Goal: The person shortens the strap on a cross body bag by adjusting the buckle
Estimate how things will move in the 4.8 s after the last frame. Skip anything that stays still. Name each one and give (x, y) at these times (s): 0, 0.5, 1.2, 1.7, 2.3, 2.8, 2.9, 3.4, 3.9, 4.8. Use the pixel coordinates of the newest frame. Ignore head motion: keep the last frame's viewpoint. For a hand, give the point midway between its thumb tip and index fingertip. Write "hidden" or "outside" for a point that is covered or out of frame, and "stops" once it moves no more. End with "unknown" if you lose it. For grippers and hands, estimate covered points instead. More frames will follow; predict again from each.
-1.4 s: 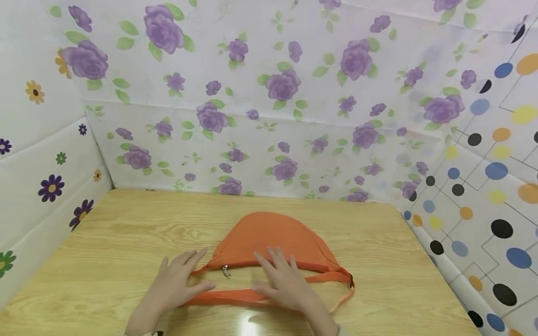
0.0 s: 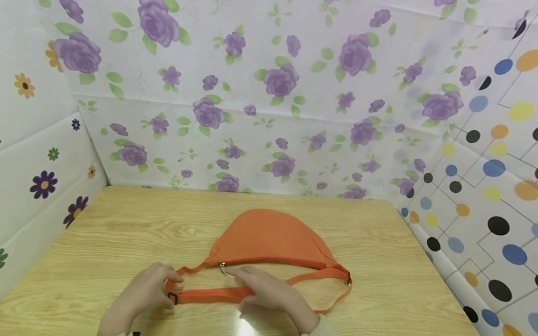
left hand: (180, 293) (174, 297) (187, 281) (193, 271) (204, 263) (211, 258) (211, 258) (215, 264) (218, 262) (222, 262)
right hand: (230, 284) (231, 284) (229, 287) (217, 279) (214, 268) (218, 269) (218, 269) (221, 265) (225, 261) (226, 261)

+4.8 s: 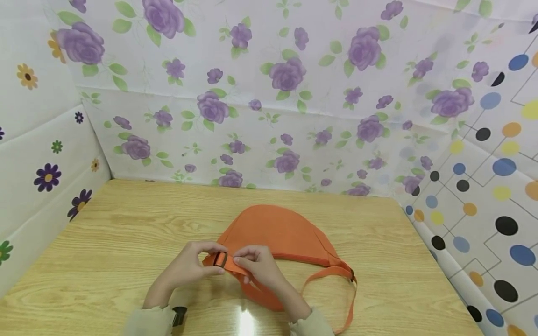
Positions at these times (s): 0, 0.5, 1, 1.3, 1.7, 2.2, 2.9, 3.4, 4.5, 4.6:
left hand: (226, 259) (229, 259) (231, 264) (233, 265) (232, 263) (232, 263) (236, 263) (239, 265) stops
right hand: (231, 258) (231, 257) (230, 256) (231, 254) (236, 260) (243, 264) (243, 261) (240, 262) (249, 264) (250, 265)

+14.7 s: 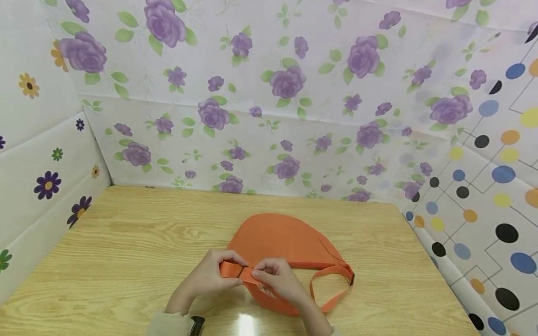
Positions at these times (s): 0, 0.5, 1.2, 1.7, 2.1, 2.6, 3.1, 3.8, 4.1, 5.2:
left hand: (244, 271) (243, 272) (247, 275) (245, 275) (245, 275) (247, 280) (248, 281) stops

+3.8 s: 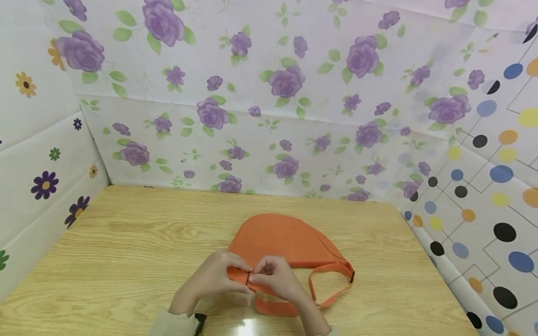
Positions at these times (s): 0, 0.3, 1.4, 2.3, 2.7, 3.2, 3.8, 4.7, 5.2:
right hand: (249, 274) (250, 273) (255, 272) (254, 271) (262, 272) (261, 271) (256, 270) (255, 269) (261, 272)

